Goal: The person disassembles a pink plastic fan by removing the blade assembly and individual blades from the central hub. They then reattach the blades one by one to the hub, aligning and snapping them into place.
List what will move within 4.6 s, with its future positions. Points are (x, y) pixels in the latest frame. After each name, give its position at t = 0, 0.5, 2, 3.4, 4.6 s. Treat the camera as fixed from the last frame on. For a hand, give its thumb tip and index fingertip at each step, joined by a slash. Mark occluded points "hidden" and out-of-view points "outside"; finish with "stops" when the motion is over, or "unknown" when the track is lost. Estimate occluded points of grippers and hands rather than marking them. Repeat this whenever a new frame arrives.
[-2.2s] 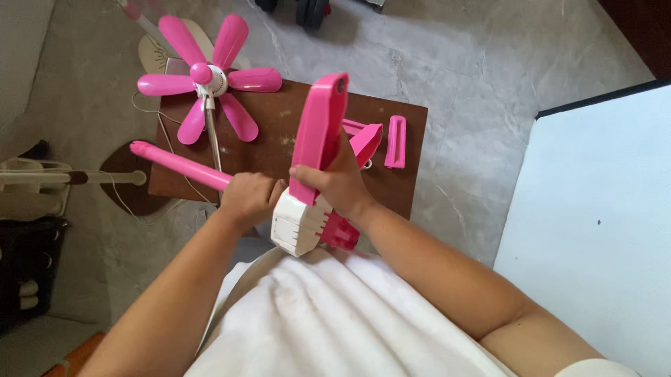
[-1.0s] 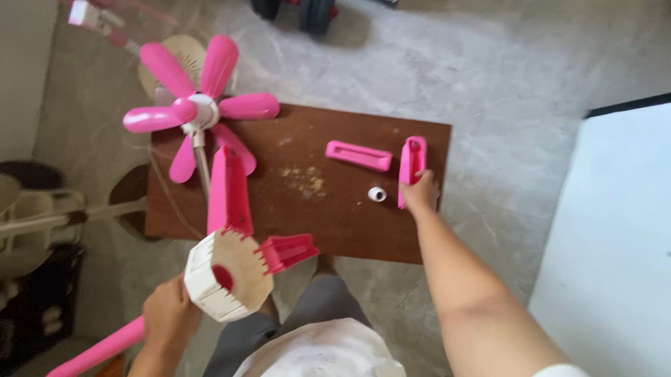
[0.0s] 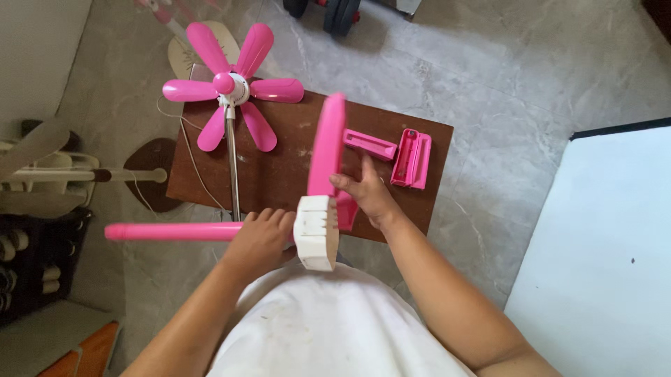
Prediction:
pink plastic pole tube: (201, 231) (207, 224) (195, 262) (172, 219) (136, 307)
white polygonal plastic hub: (317, 232) (317, 257) (279, 260) (290, 210) (135, 270)
pink hollow plastic leg: (328, 145) (353, 183) (427, 149) (407, 153) hidden
pink hollow plastic leg: (347, 212) (345, 261) (325, 206) (377, 202) (416, 138)
left hand: (293, 251)/(290, 221) (302, 259)/(297, 239) (262, 266)/(258, 252) (278, 218)/(278, 209) (155, 299)/(128, 287)
right hand: (336, 179)/(352, 148) (343, 201)/(347, 187) (412, 161)/(440, 156) (373, 197)/(368, 198) (397, 166)/(423, 155)

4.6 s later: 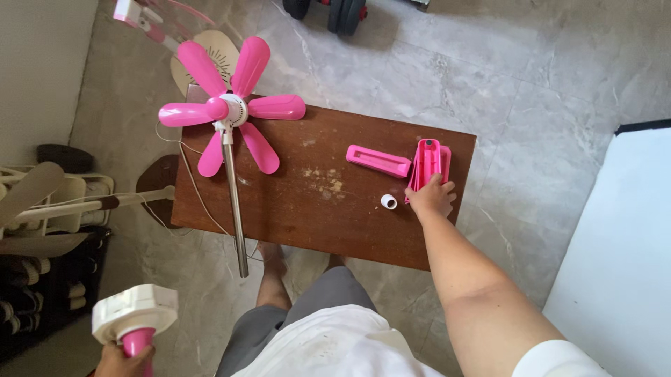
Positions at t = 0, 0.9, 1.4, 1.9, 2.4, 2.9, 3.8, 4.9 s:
pink plastic pole tube: (138, 351) (134, 324) (89, 293) (186, 342) (111, 285) (126, 280) (110, 253) (73, 283)
white polygonal plastic hub: (135, 312) (259, 255) (271, 308) (255, 339) (293, 338) (272, 323) (290, 298) (269, 345)
pink hollow plastic leg: (428, 168) (413, 183) stops
left hand: (156, 343)/(131, 328) (238, 291)/(224, 268) (231, 302)/(233, 289) (235, 338)/(277, 319) (248, 314)/(258, 305) (245, 313)/(262, 277) (246, 266)/(262, 250) (223, 307)/(245, 294)
right hand: (408, 192)/(439, 177) (362, 310)/(368, 314) (269, 315)/(286, 255) outside/(210, 363) (307, 307)/(288, 305) outside/(232, 365) (277, 314)/(308, 237) outside/(260, 303)

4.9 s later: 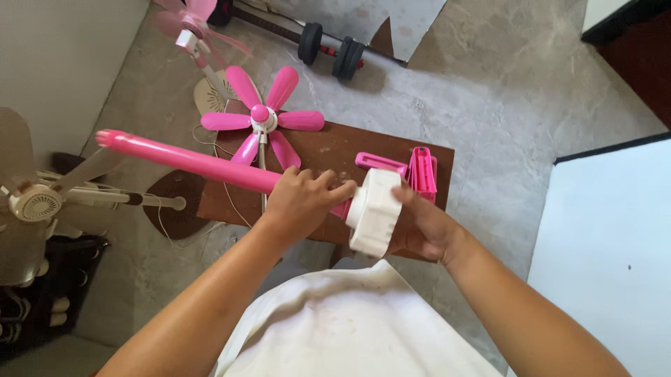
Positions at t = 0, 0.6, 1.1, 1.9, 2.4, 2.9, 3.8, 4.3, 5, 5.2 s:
pink plastic pole tube: (225, 172) (223, 190) (219, 220) (229, 191) (200, 206) (185, 260) (254, 144) (314, 151) (321, 159) (327, 157)
white polygonal plastic hub: (374, 212) (367, 209) (351, 231) (363, 223) (427, 174) (369, 218) (358, 204) stops
left hand: (327, 203)/(351, 185) (318, 207)/(339, 187) (309, 248)/(338, 214) (318, 219)/(342, 199) (270, 204)/(276, 170) (299, 253)/(284, 222) (305, 205)/(299, 200) (300, 213)/(302, 213) (309, 219)/(319, 223) (309, 227)/(332, 222)
right hand: (397, 193)/(365, 187) (398, 195)/(383, 167) (367, 272)/(343, 243) (370, 236)/(370, 187) (438, 181)/(443, 151) (375, 212)/(387, 208) (348, 222)/(377, 206) (351, 226)/(381, 211) (385, 313)/(390, 310) (377, 312)/(381, 309)

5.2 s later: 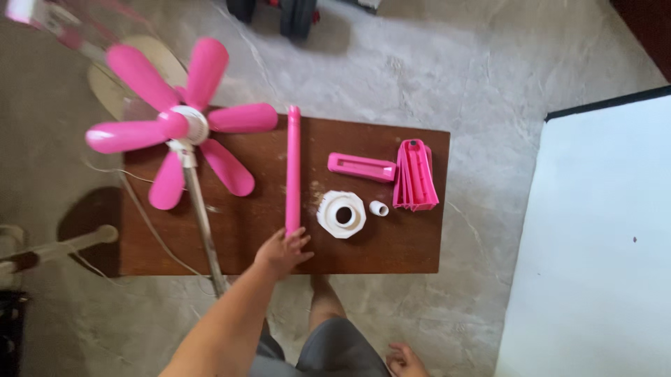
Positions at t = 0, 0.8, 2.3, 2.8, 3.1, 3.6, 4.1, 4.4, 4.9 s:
pink six-blade fan head with metal rod: (186, 126) (186, 126) (189, 141) (220, 211) (261, 261) (242, 285) (238, 289) (247, 301) (256, 296)
left hand: (285, 266)/(313, 251) outside (187, 230)/(174, 216) (163, 332)/(157, 313) (195, 368)/(193, 352) outside (183, 346)/(160, 339) outside/(156, 315) outside/(196, 342)
right hand: (382, 350)/(385, 337) outside outside/(386, 368) (339, 295)/(339, 273) (300, 290)/(314, 256) (288, 317)/(295, 304) (276, 318)/(278, 289) (280, 320)/(272, 302) (281, 337)/(266, 309)

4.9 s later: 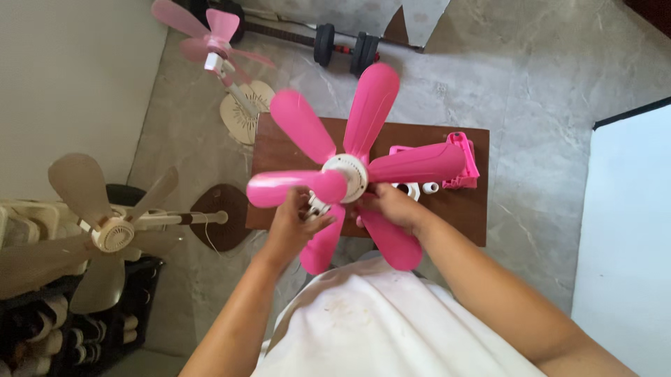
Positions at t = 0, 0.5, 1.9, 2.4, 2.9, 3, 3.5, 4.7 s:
white polygonal plastic hub: (407, 191) (407, 191) (407, 191) (407, 191) (407, 191) (407, 191) (407, 191) (384, 188)
pink six-blade fan head with metal rod: (343, 178) (338, 183) (281, 137) (275, 145) (273, 156) (273, 155) (272, 153) (275, 145)
left hand: (330, 217)/(313, 196) (315, 195)/(326, 200) (281, 149)/(269, 151) (276, 156)/(265, 160) (274, 169)/(262, 172) (274, 170)/(262, 173) (276, 182)/(266, 183) (376, 193)/(361, 179)

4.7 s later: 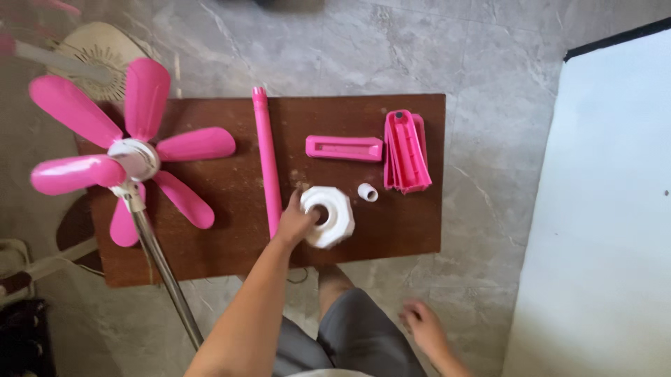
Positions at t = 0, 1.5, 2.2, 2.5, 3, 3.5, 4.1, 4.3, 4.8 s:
pink plastic pole tube: (268, 165) (311, 222) (305, 202) (313, 210) (316, 229) stops
white polygonal plastic hub: (326, 217) outside outside (285, 371) outside outside outside outside outside
pink hollow plastic leg: (407, 151) (407, 151) (407, 151) (407, 151) (425, 143) (428, 148) (521, 311) (526, 349) (508, 359)
left hand: (316, 219)/(295, 191) (246, 356)/(224, 333) outside/(237, 338) (246, 350)/(236, 307) (245, 352)/(237, 312) (237, 369)/(237, 319) (280, 352)/(275, 273) outside/(279, 302) outside/(261, 336)
right hand: (406, 312)/(402, 307) (359, 288)/(361, 252) (345, 243)/(348, 218) (350, 246)/(357, 223) (389, 185)/(423, 146) (427, 175)/(448, 146) outside/(517, 312) outside/(530, 363) outside/(465, 369)

